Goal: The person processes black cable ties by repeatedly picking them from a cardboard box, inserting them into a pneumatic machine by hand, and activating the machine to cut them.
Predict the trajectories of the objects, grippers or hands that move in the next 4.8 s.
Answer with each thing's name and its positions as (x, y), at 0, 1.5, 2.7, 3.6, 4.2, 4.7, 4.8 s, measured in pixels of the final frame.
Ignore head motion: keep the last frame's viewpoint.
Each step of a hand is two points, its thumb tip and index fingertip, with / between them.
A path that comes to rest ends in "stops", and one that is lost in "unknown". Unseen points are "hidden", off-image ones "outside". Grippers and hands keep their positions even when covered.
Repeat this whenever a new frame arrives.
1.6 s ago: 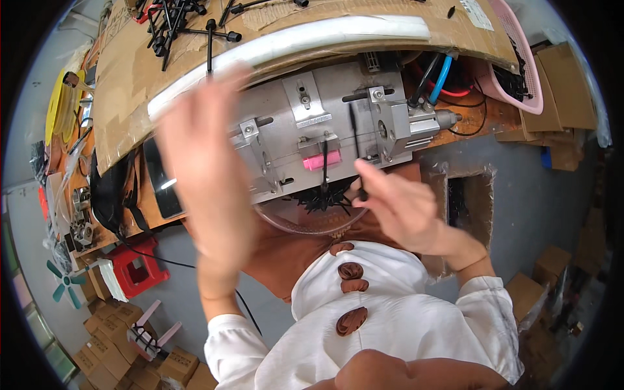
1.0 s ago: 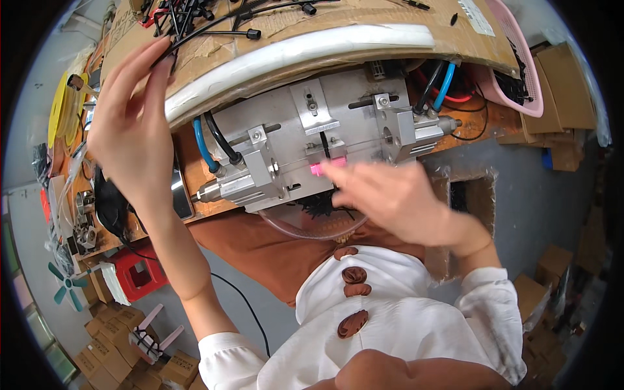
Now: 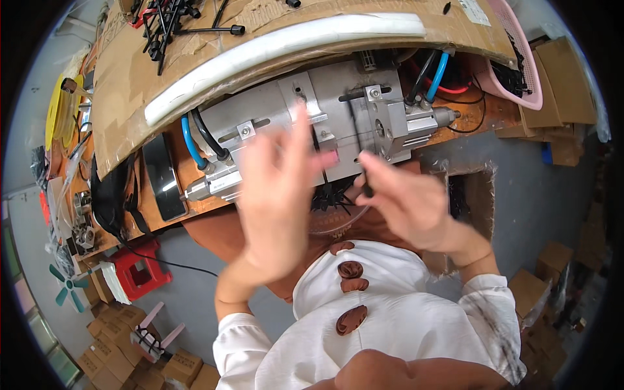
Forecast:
black cable tie: hidden (348, 140) (319, 169) hidden hidden hidden hidden
black cable tie: hidden hidden hidden (319, 150) (322, 166) hidden hidden
black cable tie: hidden hidden hidden (176, 41) (303, 149) (310, 145) (309, 139)
black cable tie: hidden hidden hidden hidden hidden (380, 11) (379, 82)
left hand: (311, 154)/(300, 103) (239, 102)/(225, 61) (270, 182)/(274, 153) (175, 46)/(180, 28) (325, 209)/(311, 167) (328, 199)/(321, 156) (314, 189)/(311, 140)
right hand: (368, 189)/(362, 152) (355, 196)/(350, 170) outside (339, 204)/(329, 169) outside (376, 64)/(373, 31) (370, 159)/(364, 141)

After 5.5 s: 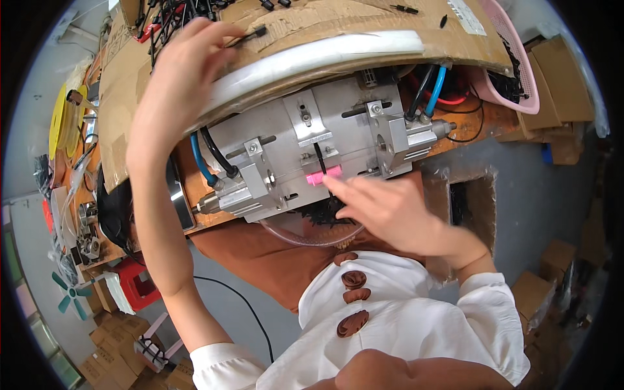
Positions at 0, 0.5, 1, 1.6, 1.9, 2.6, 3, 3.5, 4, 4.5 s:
black cable tie: (320, 159) (324, 175) hidden hidden hidden hidden hidden hidden hidden hidden
black cable tie: (244, 38) (270, 131) (312, 160) hidden hidden hidden hidden hidden hidden hidden
black cable tie: hidden hidden (409, 36) (319, 159) (329, 194) hidden hidden hidden hidden hidden
black cable tie: hidden hidden hidden (226, 17) (304, 161) (320, 156) (321, 176) hidden hidden hidden
black cable tie: hidden hidden hidden hidden hidden hidden (340, 147) (321, 157) hidden hidden
black cable tie: hidden hidden hidden hidden hidden hidden hidden (220, 78) (316, 154) hidden
left hand: (230, 49)/(238, 32) (288, 190)/(294, 167) (322, 216)/(325, 170) (241, 52)/(238, 38) (321, 221)/(318, 177) (326, 211)/(332, 164) (269, 2)/outside (247, 156)/(241, 109) (326, 216)/(326, 170) (168, 79)/(167, 56)
right hand: (345, 201)/(327, 169) outside (411, 102)/(408, 77) (339, 210)/(324, 177) (320, 18)/outside outside (347, 206)/(346, 182) (335, 212)/(326, 177) (378, 195)/(388, 147) (213, 24)/(199, 16)

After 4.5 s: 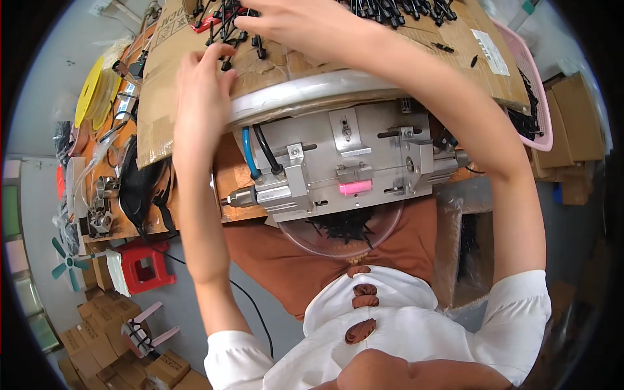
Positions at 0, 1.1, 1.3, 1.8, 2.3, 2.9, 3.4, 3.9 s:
black cable tie: hidden (270, 86) (344, 172) (349, 171) hidden hidden hidden hidden
black cable tie: hidden hidden hidden (451, 83) (351, 172) hidden hidden hidden
black cable tie: hidden (325, 46) (325, 46) (325, 46) (317, 59) (351, 167) (355, 189) hidden
black cable tie: hidden (382, 50) (382, 50) (382, 50) (382, 50) (424, 53) (360, 178) (351, 172)
left hand: (228, 74)/(231, 52) (275, 152)/(267, 96) (348, 228)/(352, 189) (352, 220)/(358, 184) (273, 95)/(296, 76) (356, 219)/(360, 182) (310, 12)/(310, 8) (287, 59)/(288, 49)
right hand: (278, 33)/(267, 23) outside outside (436, 164)/(438, 125) (358, 225)/(355, 190) (415, 40)/(403, 38) (366, 228)/(368, 199) (355, 224)/(354, 190)

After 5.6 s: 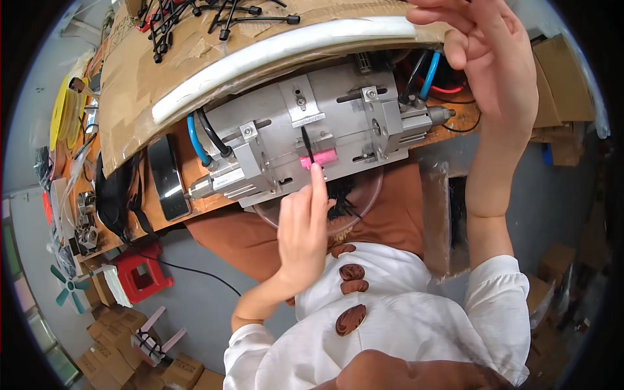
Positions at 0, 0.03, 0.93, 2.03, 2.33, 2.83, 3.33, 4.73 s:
black cable tie: (470, 5) (470, 5) (316, 143) hidden hidden hidden hidden hidden
black cable tie: hidden hidden (237, 36) (320, 140) (320, 156) (320, 156) (320, 156) hidden
black cable tie: (263, 19) (263, 19) (263, 19) (263, 19) (263, 19) (263, 19) (263, 19) (251, 23)
left hand: (319, 203)/(318, 166) (322, 201)/(320, 163) (233, 45)/(237, 22) (324, 201)/(328, 152) (238, 21)/outside (201, 29)/(211, 16) outside (251, 28)/(240, 16)
right hand: outside outside (330, 199)/(320, 161) outside outside outside outside (332, 197)/(322, 162)

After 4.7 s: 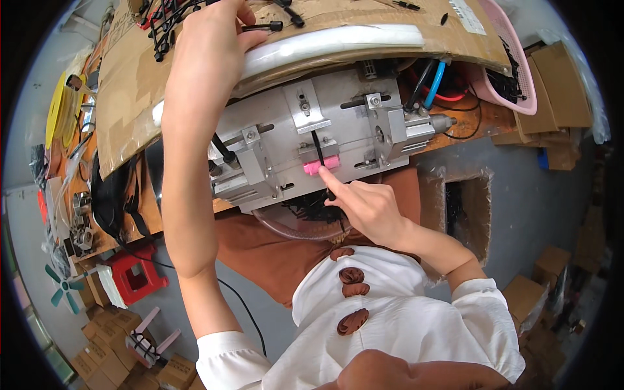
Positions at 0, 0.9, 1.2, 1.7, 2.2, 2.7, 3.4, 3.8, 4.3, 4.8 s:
black cable tie: (255, 27) (315, 153) (325, 144) hidden hidden hidden hidden hidden hidden hidden
black cable tie: hidden hidden hidden hidden hidden (215, 15) (316, 145) (314, 148) hidden hidden
black cable tie: hidden hidden hidden hidden hidden hidden (451, 14) (414, 156) hidden hidden
left hand: (253, 32)/(243, 19) (321, 214)/(321, 172) (324, 206)/(327, 161) (249, 150)/(248, 121) (215, 64)/(213, 52) (193, 31)/(203, 19) (326, 203)/(324, 163) (323, 205)/(324, 159) (287, 11)/(256, 13) (209, 132)/(198, 93)
right hand: (331, 204)/(322, 169) outside (485, 27)/(473, 8) (525, 60)/(533, 50) outside outside (491, 22)/(458, 14) (404, 165)/(413, 128) (507, 85)/(511, 74) (338, 5)/outside

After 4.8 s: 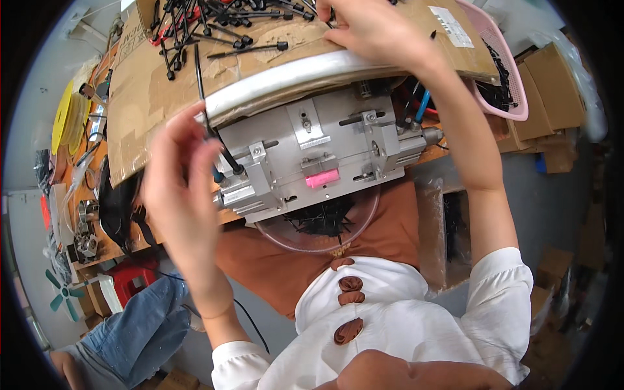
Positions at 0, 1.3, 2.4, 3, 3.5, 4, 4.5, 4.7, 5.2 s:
black cable tie: (249, 50) (276, 63) (321, 186) hidden hidden hidden hidden hidden hidden
black cable tie: hidden hidden hidden (218, 49) (314, 161) (322, 231) hidden hidden hidden
black cable tie: hidden hidden hidden hidden (424, 29) (322, 171) (325, 193) hidden hidden
black cable tie: hidden hidden hidden (247, 41) (247, 41) (239, 75) (234, 110) (311, 165) (318, 178)
black cable tie: hidden hidden hidden (274, 34) (274, 34) (274, 34) (274, 34) (235, 36) (364, 112)
left hand: (215, 146)/(205, 110) (287, 72)/(270, 61) (256, 52)/(242, 39) (201, 81)/(201, 60) (328, 216)/(326, 175) (293, 50)/(278, 32) (261, 172)/(260, 142) (320, 226)/(318, 183) (295, 193)/(298, 154)
right hand: (330, 26)/(336, 16) (328, 216)/(317, 178) (274, 7)/(278, 5) outside (436, 44)/(424, 30) (339, 221)/(332, 182) (309, 159)/(297, 124) (259, 26)/(255, 13) (360, 184)/(354, 155)

